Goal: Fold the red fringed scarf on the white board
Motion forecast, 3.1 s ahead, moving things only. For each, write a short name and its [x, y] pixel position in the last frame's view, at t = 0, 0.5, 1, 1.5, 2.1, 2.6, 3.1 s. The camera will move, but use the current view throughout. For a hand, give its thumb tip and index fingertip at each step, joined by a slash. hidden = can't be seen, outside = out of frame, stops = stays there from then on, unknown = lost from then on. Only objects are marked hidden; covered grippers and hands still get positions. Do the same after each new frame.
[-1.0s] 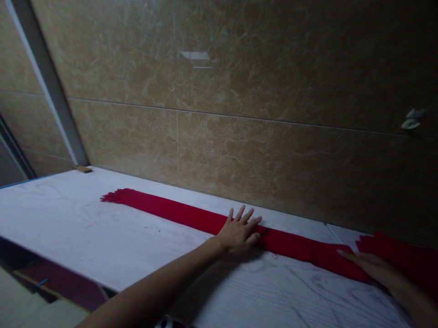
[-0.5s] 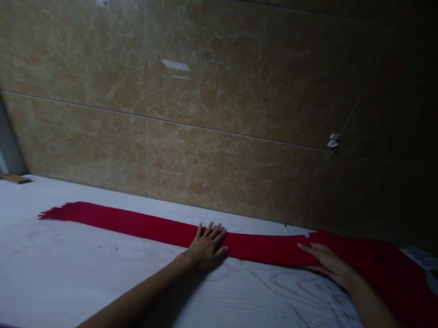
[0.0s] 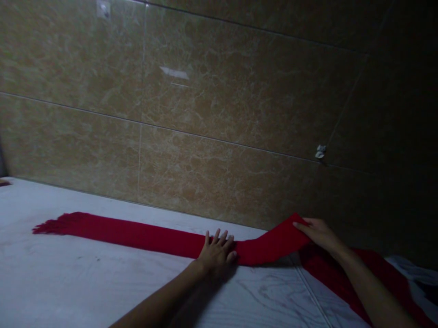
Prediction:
red fringed scarf: [202, 247] [162, 239] [190, 244] [194, 246] [198, 242] [185, 239] [191, 239]
left hand: [236, 252]/[234, 237] [196, 246]/[200, 233] [195, 245]/[200, 232] [188, 323]/[201, 294] [190, 293]/[200, 270] unknown
right hand: [289, 221]/[293, 227] [201, 264]/[195, 248] [197, 265]/[196, 250] [212, 245]/[215, 233] [220, 245]/[218, 234] [203, 250]/[204, 236] [204, 250]/[205, 237]

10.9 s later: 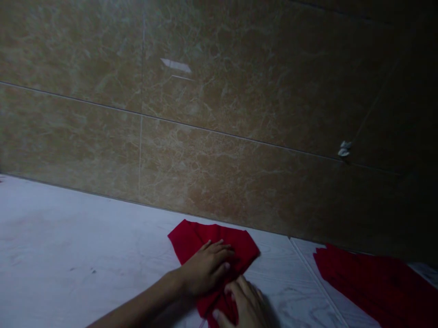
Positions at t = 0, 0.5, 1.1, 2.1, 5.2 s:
red fringed scarf: [216, 262] [216, 267] [214, 266] [216, 259] [224, 278]
left hand: [227, 268]/[237, 258] [224, 271]/[233, 255] [226, 254]/[223, 255] [222, 279]/[234, 257] [196, 237]/[198, 228]
right hand: [223, 316]/[223, 302] [250, 276]/[250, 288] [227, 233]/[230, 242] [237, 228]/[232, 228] unknown

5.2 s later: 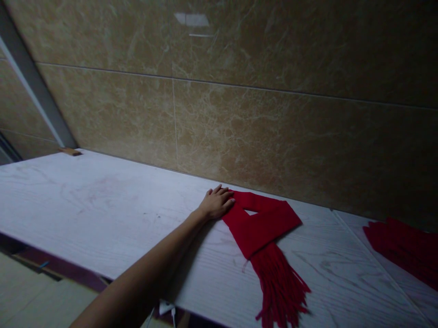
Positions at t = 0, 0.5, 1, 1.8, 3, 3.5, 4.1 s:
red fringed scarf: [262, 235] [261, 234] [261, 232] [255, 231] [256, 227] [271, 211] [255, 224]

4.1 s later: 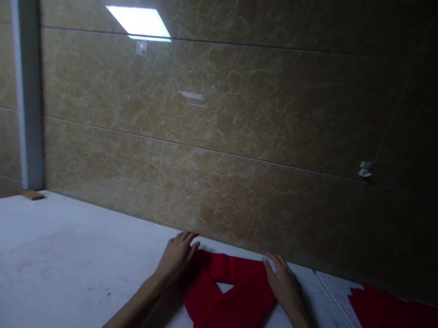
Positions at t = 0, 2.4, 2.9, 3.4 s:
red fringed scarf: [229, 299] [224, 299] [217, 281] outside
left hand: [198, 243]/[200, 237] [203, 262]/[212, 257] unknown
right hand: [264, 259]/[261, 257] [260, 286]/[264, 267] [254, 269]/[261, 272] outside

